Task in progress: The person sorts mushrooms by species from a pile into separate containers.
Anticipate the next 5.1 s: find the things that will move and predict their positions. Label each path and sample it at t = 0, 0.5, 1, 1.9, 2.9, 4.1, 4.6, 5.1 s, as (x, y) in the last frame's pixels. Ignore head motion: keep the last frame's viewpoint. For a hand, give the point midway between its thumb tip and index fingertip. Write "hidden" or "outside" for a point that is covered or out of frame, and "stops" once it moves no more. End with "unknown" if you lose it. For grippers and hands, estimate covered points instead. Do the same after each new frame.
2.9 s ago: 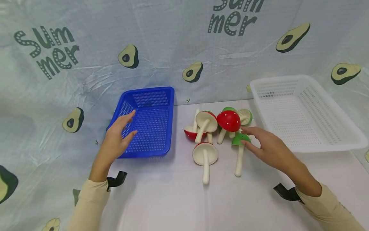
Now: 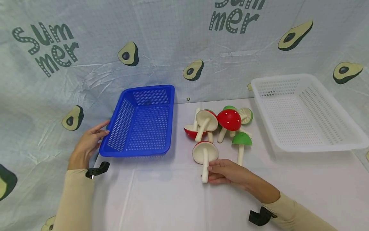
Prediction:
red-capped toy mushroom: (205, 157) (206, 156) (208, 153) (192, 128) (169, 111) (153, 107) (151, 104) (157, 103)
right hand: (203, 168) (205, 165) (209, 162) (193, 136) (169, 119) (151, 114) (149, 110) (158, 106)

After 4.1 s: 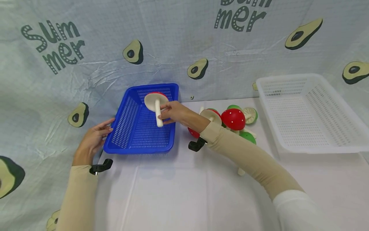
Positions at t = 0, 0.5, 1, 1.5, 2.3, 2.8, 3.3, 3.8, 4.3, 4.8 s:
right hand: (155, 113) (153, 109) (162, 104) (181, 104) (201, 121) (206, 130) (208, 132) (207, 129) (204, 128) (204, 122)

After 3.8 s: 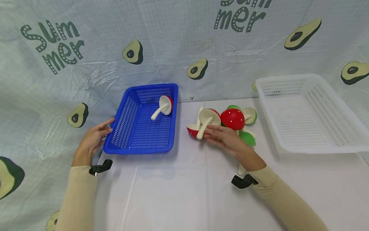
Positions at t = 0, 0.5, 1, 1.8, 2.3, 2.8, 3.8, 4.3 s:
red-capped toy mushroom: (208, 121) (208, 120) (210, 119) (205, 113) (202, 107) (198, 105) (180, 100) (171, 99)
right hand: (206, 129) (204, 128) (204, 122) (201, 117) (198, 113) (194, 111) (179, 106) (169, 105)

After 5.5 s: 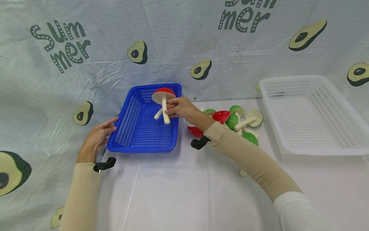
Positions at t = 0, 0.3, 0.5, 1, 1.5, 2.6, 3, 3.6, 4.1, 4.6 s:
red-capped toy mushroom: (164, 101) (160, 108) (164, 117) (155, 118) stops
right hand: (162, 107) (162, 106) (164, 106) (185, 102) (205, 107) (224, 127) (224, 128) (222, 129) (220, 128) (218, 124)

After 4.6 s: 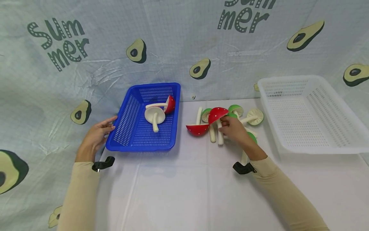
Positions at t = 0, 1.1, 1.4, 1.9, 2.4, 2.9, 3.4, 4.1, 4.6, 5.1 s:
red-capped toy mushroom: (219, 121) (199, 104) (188, 102) (172, 100) (164, 101) (160, 105) (160, 114) stops
right hand: (217, 124) (197, 108) (186, 107) (171, 104) (162, 104) (161, 106) (167, 108) (179, 107) (187, 103) (189, 104)

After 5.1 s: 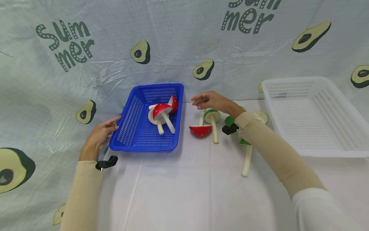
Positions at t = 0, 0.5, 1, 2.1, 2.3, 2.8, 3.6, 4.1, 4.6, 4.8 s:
red-capped toy mushroom: (201, 127) (201, 127) (201, 129) (207, 146) (204, 144) (198, 135) (191, 119) (176, 114) (165, 113) (161, 111)
right hand: (192, 104) (191, 107) (198, 112) (218, 141) (216, 142) (207, 139) (197, 127) (181, 121) (167, 119) (164, 118)

